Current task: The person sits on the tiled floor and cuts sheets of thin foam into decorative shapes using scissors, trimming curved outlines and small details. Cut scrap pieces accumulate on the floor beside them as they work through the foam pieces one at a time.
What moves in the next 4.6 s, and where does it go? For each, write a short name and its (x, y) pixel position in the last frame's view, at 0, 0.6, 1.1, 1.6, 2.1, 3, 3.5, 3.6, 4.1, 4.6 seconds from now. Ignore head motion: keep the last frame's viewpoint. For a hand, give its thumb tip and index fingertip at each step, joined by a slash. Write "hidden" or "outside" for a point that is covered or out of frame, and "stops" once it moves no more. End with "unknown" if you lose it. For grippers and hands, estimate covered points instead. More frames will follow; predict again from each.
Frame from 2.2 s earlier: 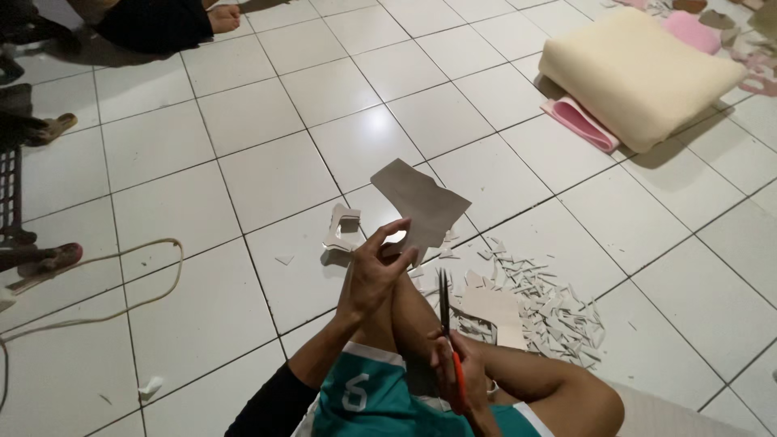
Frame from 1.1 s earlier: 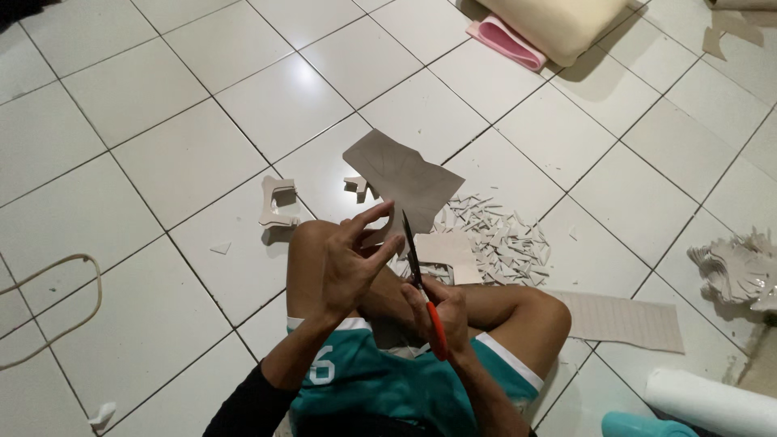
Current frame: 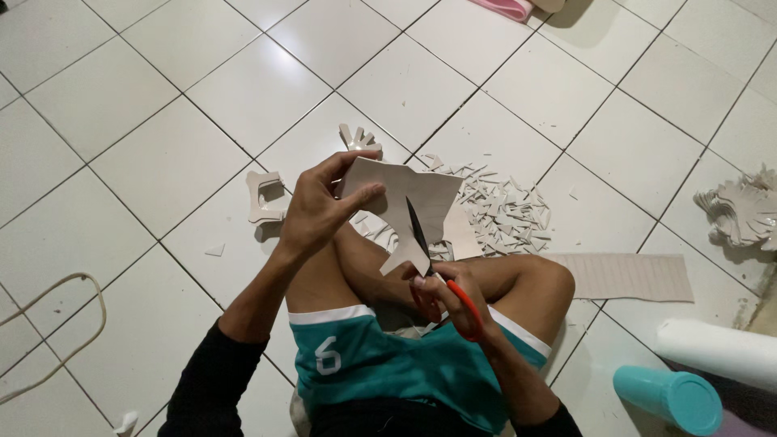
red-handled scissors: (432, 269) (444, 265) (426, 240) (420, 233) (449, 222) (404, 266) (407, 262) (405, 265) (403, 270) (413, 267)
thin grey-beige foam piece: (403, 206) (408, 212) (395, 202) (393, 207) (380, 213) (379, 165) (392, 177) (390, 178) (384, 190) (401, 209)
left hand: (378, 191)/(373, 153) (373, 213)/(367, 192) (359, 223)/(344, 217) (371, 239)/(358, 239) (348, 233)/(337, 221) (368, 206)/(359, 183) (383, 218)/(372, 194) (381, 220)/(369, 194) (362, 205)/(356, 176) (376, 226)/(374, 205)
right hand: (421, 278)/(414, 291) (444, 276)/(430, 292) (424, 255)/(404, 257) (408, 244)/(402, 262) (444, 227)/(427, 232) (398, 271)/(390, 266) (395, 265)/(389, 261) (394, 267)/(387, 268) (391, 278)/(394, 279) (401, 273)/(391, 282)

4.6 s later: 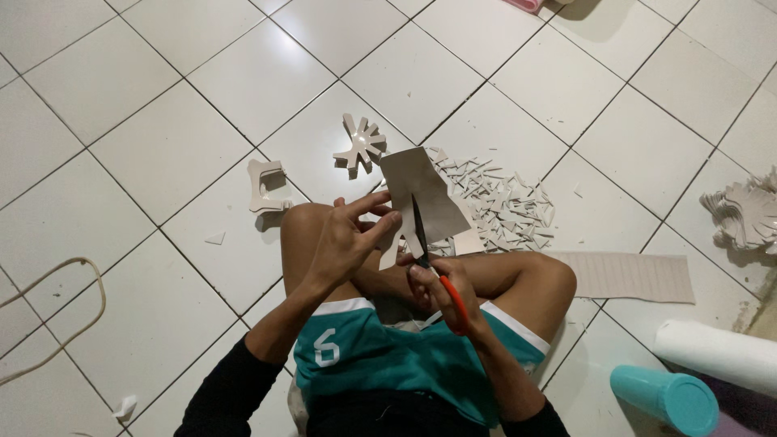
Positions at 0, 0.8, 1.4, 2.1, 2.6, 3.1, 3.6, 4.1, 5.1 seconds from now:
red-handled scissors: (427, 262) (422, 259) (419, 248) (417, 266) (399, 280) (402, 278) (440, 282) (464, 251) (400, 279)
thin grey-beige foam piece: (418, 204) (388, 212) (398, 216) (353, 228) (345, 240) (347, 236) (358, 240) (424, 216) (385, 198)
left hand: (392, 221)/(389, 199) (361, 203)/(352, 180) (363, 237)/(349, 233) (318, 227)/(318, 213) (353, 245)/(361, 251) (358, 245)/(365, 257) (375, 258)/(370, 243) (413, 252)/(405, 226) (368, 237)/(360, 205)
right hand: (416, 268)/(405, 276) (420, 275)/(417, 299) (413, 257)/(401, 268) (406, 271)/(398, 271) (385, 285)/(382, 288) (395, 283)/(383, 275) (424, 289)/(422, 299) (434, 249)/(435, 242) (391, 287)/(383, 286)

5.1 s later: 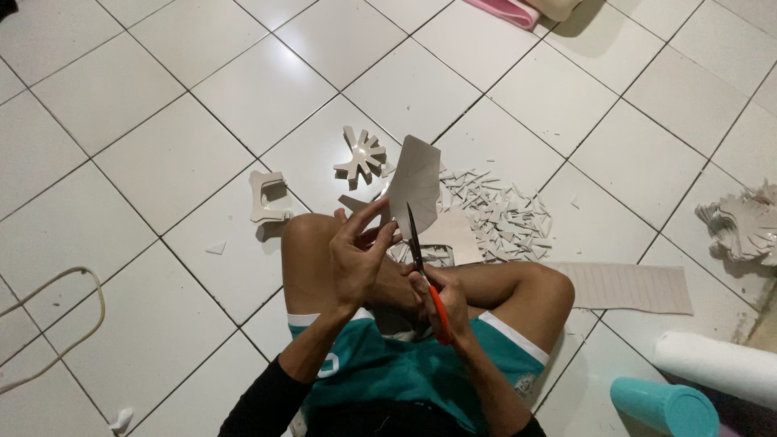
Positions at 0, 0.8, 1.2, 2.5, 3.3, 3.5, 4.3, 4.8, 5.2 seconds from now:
red-handled scissors: (420, 268) (433, 280) (436, 278) (427, 266) (454, 246) (424, 262) (411, 270) (413, 273) (409, 279)
thin grey-beige foam piece: (408, 192) (424, 227) (428, 227) (409, 240) (406, 215) (380, 189) (389, 196) (392, 201) (394, 207)
left hand: (392, 228)/(385, 199) (406, 227)/(410, 195) (408, 228)/(415, 196) (387, 249)/(388, 238) (404, 248)/(393, 224) (378, 220)/(368, 195) (388, 228)/(378, 201) (394, 234)/(382, 203) (370, 201)/(382, 174)
right hand: (413, 275)/(404, 276) (422, 290)/(419, 304) (427, 288)/(434, 314) (413, 272)/(410, 295) (423, 241)/(432, 228) (409, 265)/(414, 252) (400, 275)/(391, 272) (403, 280)/(399, 282) (397, 288)/(396, 284)

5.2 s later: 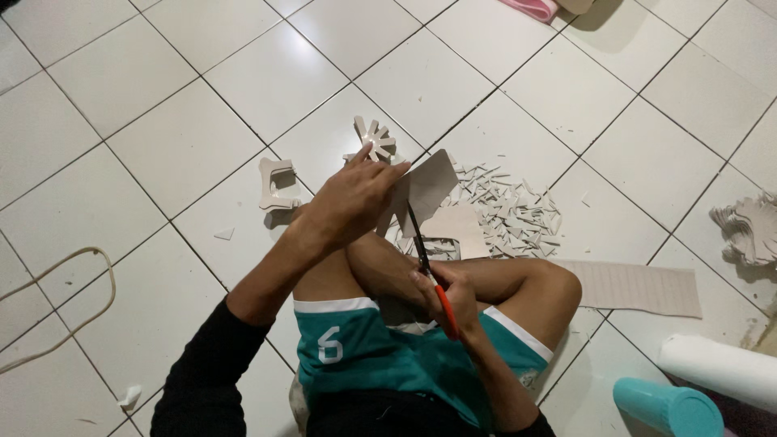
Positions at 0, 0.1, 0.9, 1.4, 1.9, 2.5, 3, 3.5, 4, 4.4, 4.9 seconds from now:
red-handled scissors: (426, 265) (426, 266) (432, 260) (425, 257) (432, 252) (430, 255) (419, 260) (417, 263) (454, 244) (457, 236) (417, 262)
thin grey-beige foam piece: (415, 192) (416, 196) (422, 217) (413, 210) (408, 225) (414, 231) (381, 231) (378, 240) (406, 242) (403, 200) (392, 184)
left hand: (392, 186)/(405, 159) (396, 192)/(408, 171) (404, 211)/(421, 192) (399, 208)/(401, 194) (398, 225)/(392, 215) (402, 228)/(394, 215) (383, 220)/(376, 220) (388, 235)/(383, 235) (405, 235)/(402, 209) (405, 225)/(397, 201) (396, 214)/(385, 184)
right hand: (414, 273)/(412, 270) (415, 275)/(411, 273) (424, 270)/(408, 272) (422, 261)/(420, 288) (439, 259)/(414, 262) (425, 258)/(406, 266) (409, 263)/(401, 252) (408, 269)/(406, 282) (427, 251)/(433, 247) (433, 241)/(437, 233) (413, 269)/(401, 260)

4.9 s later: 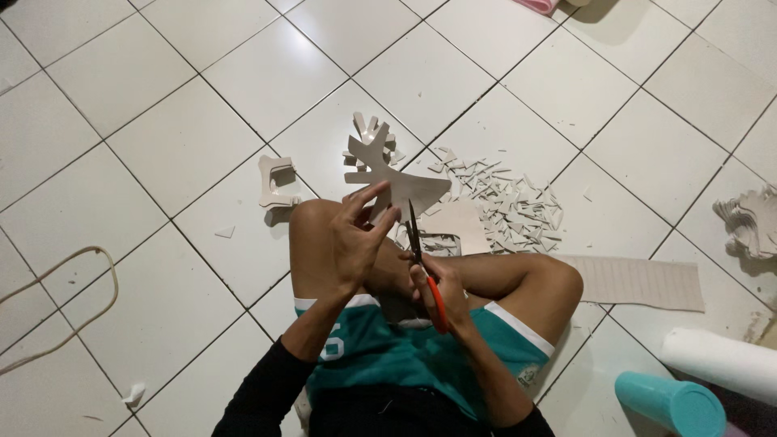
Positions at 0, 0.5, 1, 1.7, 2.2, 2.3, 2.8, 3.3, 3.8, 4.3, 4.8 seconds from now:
red-handled scissors: (419, 260) (421, 256) (423, 258) (429, 253) (429, 246) (429, 247) (431, 254) (423, 254) (452, 234) (450, 223) (403, 254)
thin grey-beige foam piece: (393, 182) (399, 188) (394, 189) (407, 212) (406, 222) (408, 228) (416, 239) (411, 234) (404, 240) (391, 176) (367, 176)
left hand: (397, 212)/(386, 182) (404, 218)/(393, 187) (386, 197)/(339, 146) (396, 219)/(391, 198) (372, 227)/(380, 223) (373, 227)/(391, 234) (400, 220)/(388, 221) (393, 218)/(381, 220) (399, 236)/(406, 213) (400, 214)/(388, 188) (376, 211)/(365, 183)
right hand: (415, 266)/(403, 258) (413, 261)/(406, 261) (414, 266)/(413, 277) (419, 261)/(418, 285) (422, 255)/(423, 279) (432, 253)/(415, 273) (433, 259)/(420, 277) (417, 261)/(402, 258) (428, 240)/(428, 232) (421, 221)/(429, 209) (396, 259)/(389, 252)

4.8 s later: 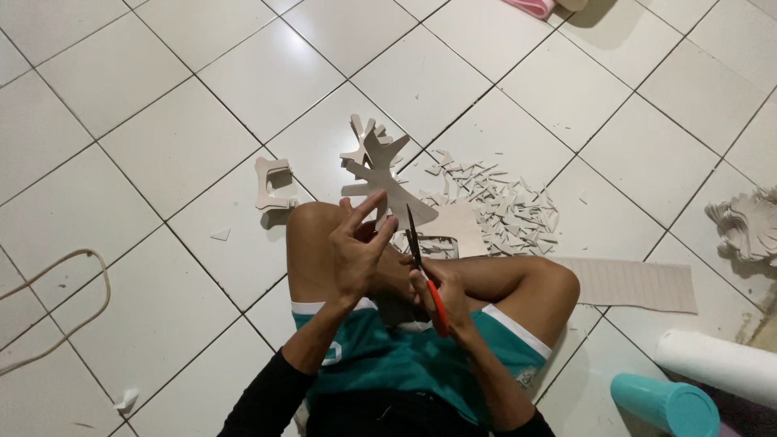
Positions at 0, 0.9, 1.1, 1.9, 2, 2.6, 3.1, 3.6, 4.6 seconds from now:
red-handled scissors: (419, 265) (423, 274) (423, 270) (422, 273) (421, 272) (428, 267) (430, 269) (431, 272) (451, 289)
thin grey-beige foam piece: (385, 186) (390, 201) (397, 215) (394, 229) (393, 235) (419, 254) (423, 257) (427, 260) (371, 145)
left hand: (393, 222)/(382, 193) (390, 217)/(345, 165) (392, 231)/(359, 176) (388, 238)/(386, 227) (388, 242)/(387, 223) (381, 256)/(401, 257) (414, 241)/(412, 212) (418, 246)/(413, 214) (365, 131)/(356, 117)
right hand: (413, 271)/(403, 262) (412, 279)/(417, 299) (412, 281)/(407, 288) (418, 282)/(423, 311) (418, 281)/(423, 308) (435, 271)/(416, 290) (430, 277)/(416, 292) (431, 279)/(421, 290) (444, 286)/(434, 298)

